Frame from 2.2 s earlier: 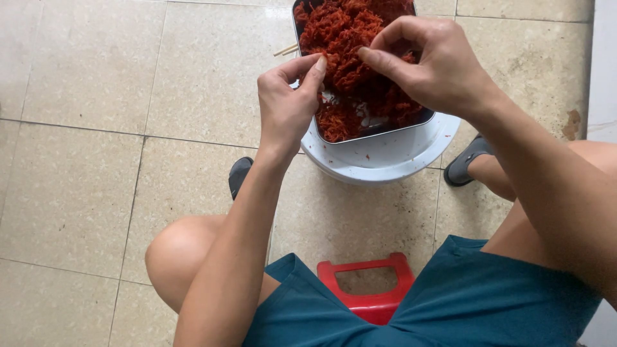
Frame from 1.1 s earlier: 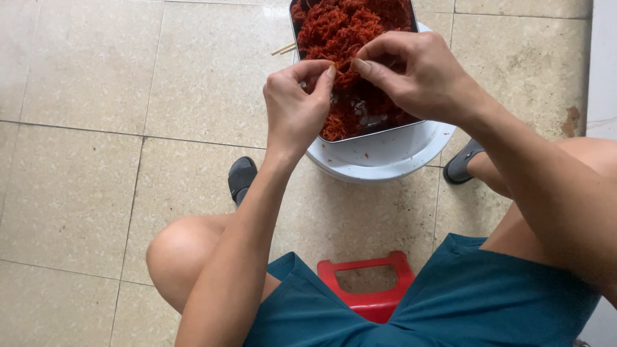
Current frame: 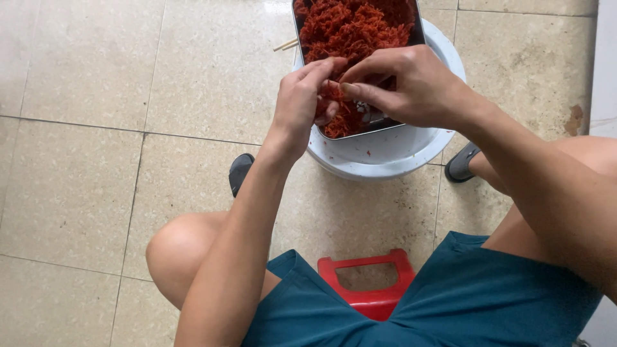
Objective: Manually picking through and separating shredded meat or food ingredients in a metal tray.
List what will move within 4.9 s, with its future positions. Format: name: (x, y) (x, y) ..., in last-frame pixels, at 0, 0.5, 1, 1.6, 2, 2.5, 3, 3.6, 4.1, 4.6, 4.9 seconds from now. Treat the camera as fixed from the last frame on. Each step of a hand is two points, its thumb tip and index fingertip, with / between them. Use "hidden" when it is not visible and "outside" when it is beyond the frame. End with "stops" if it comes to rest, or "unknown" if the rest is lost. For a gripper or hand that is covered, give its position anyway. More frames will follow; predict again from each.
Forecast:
small clump of red shredded meat: (334, 91) (329, 86) (347, 75) (352, 78) (346, 93) (328, 99) (330, 96) (345, 72) (349, 68) stops
left hand: (327, 63)/(347, 61) (320, 72)/(331, 53) (338, 78)/(348, 77) (348, 85)/(350, 81) (337, 102)/(335, 102) (329, 64)/(342, 77) (322, 49)/(357, 59) (337, 75)/(348, 70) (344, 72)/(348, 71) stops
right hand: (349, 92)/(347, 82) (361, 69)/(363, 63) (363, 56)/(367, 55) (369, 44)/(371, 50) (362, 88)/(362, 78) (359, 102)/(358, 91) (347, 90)/(353, 82) (360, 56)/(364, 60) (360, 75)/(355, 64) (360, 68)/(357, 61) (359, 66)/(355, 56)

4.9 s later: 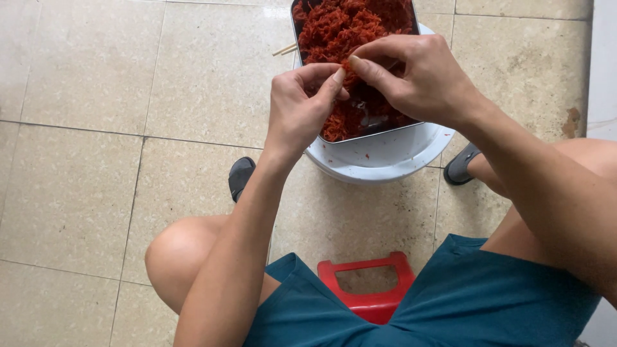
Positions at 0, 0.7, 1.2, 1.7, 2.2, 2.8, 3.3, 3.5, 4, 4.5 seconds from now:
small clump of red shredded meat: (346, 67) (346, 76) (340, 81) (340, 97) (320, 108) (342, 77) (346, 83) (349, 74) (346, 76) (337, 90)
left hand: (341, 77)/(344, 71) (344, 84)/(348, 80) (329, 83)/(335, 88) (332, 101)/(338, 101) (321, 80)/(353, 88) (338, 81)/(342, 76) (343, 86)/(344, 83) (341, 83)/(344, 80) (336, 84)/(342, 78) (330, 91)/(335, 96)
right hand: (358, 68)/(353, 57) (353, 76)/(352, 68) (356, 82)/(362, 71) (361, 89)/(346, 78) (356, 82)/(354, 77) (366, 56)/(364, 51) (363, 61)/(360, 56) (359, 73)/(354, 68) (360, 75)/(356, 69) (366, 80)/(357, 72)

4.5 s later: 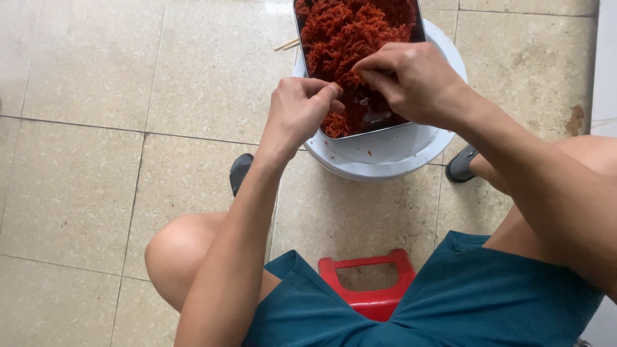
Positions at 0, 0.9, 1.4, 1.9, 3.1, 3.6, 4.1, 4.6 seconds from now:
small clump of red shredded meat: (338, 89) (337, 109) (316, 109) (313, 104) (337, 76) stops
left hand: (331, 90)/(337, 94) (336, 111)/(334, 111) (316, 89)/(340, 82) (322, 72)/(332, 51) (336, 77)/(346, 72) (335, 66)/(348, 51) (335, 74)/(323, 21) (335, 70)/(315, 17)
right hand: (368, 78)/(358, 71) (459, 42)/(459, 69) unknown

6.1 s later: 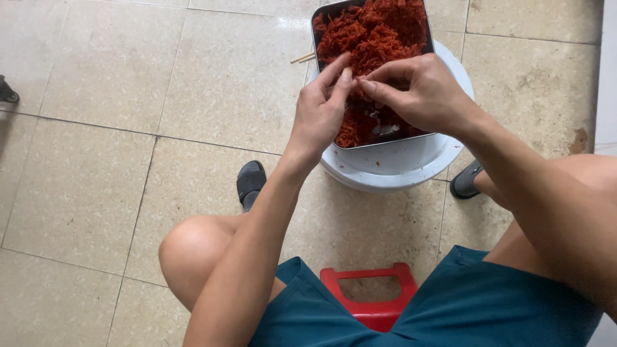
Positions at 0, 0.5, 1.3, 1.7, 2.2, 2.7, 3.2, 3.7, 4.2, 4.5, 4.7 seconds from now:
small clump of red shredded meat: (355, 83) (363, 83) (356, 77) (359, 78) (358, 97) (359, 108) (334, 113) (362, 83) (354, 72) (359, 77) (358, 88)
left hand: (350, 78)/(349, 55) (357, 92)/(357, 80) (350, 83)/(352, 73) (352, 85)/(353, 73) (343, 107)/(350, 98) (349, 115)/(351, 109) (318, 69)/(353, 80) (360, 83)/(366, 62) (346, 80)/(348, 60) (353, 88)/(349, 56) (356, 92)/(357, 63)
right hand: (366, 91)/(362, 85) (374, 89)/(367, 82) (370, 85)/(364, 78) (369, 84)/(367, 81) (378, 94)/(371, 86) (374, 103)/(365, 93) (368, 92)/(362, 80) (368, 85)/(370, 78) (383, 58)/(381, 65) (371, 65)/(364, 63) (377, 61)/(376, 67)

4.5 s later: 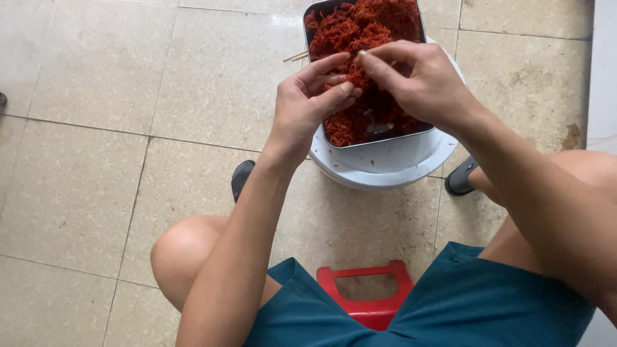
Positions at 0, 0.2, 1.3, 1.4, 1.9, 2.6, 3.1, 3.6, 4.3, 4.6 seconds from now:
small clump of red shredded meat: (353, 77) (353, 88) (352, 79) (350, 77) (348, 80) (355, 79) (342, 77) (352, 79) (341, 79) (328, 76)
left hand: (347, 88)/(343, 56) (350, 92)/(351, 63) (341, 83)/(342, 79) (343, 83)/(343, 82) (345, 85)/(346, 84) (350, 85)/(354, 83) (334, 83)/(340, 84) (341, 88)/(349, 88) (338, 84)/(341, 81) (324, 79)/(333, 78)
right hand: (365, 65)/(358, 63) (370, 61)/(370, 67) (369, 78)/(368, 73) (367, 73)/(365, 75) (378, 59)/(374, 63) (371, 58)/(368, 67) (373, 72)/(366, 63) (366, 81)/(358, 68) (372, 71)/(368, 63) (373, 77)/(372, 69)

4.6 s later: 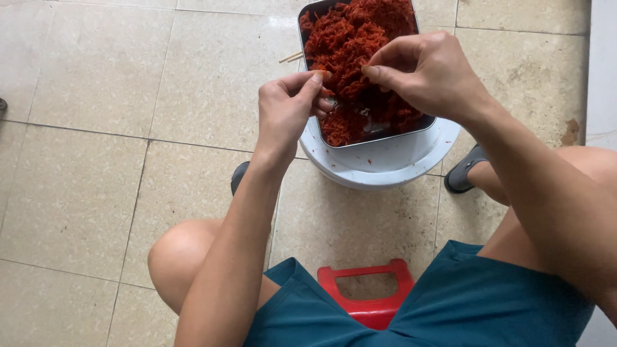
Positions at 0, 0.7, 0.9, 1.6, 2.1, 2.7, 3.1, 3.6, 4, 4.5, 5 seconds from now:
small clump of red shredded meat: (324, 75) (354, 96) (341, 100) (346, 114) (347, 110) (333, 85) (339, 88) (346, 86) (370, 86) (359, 79) (361, 85)
left hand: (320, 78)/(329, 77) (349, 107)/(348, 92) (337, 106)/(334, 98) (337, 116)/(344, 110) (339, 111)/(337, 111) (329, 82)/(332, 81) (328, 76)/(339, 69) (345, 90)/(348, 68) (365, 94)/(368, 88) (354, 84)/(359, 82) (353, 88)/(355, 81)
right hand: (370, 76)/(368, 68) (368, 99)/(361, 92) (374, 93)/(365, 85) (378, 105)/(358, 99) (374, 121)/(363, 111) (361, 150)/(354, 148) (360, 102)/(353, 90) (376, 61)/(376, 67) (373, 62)/(372, 72) (371, 81)/(367, 73) (369, 85)/(365, 75)

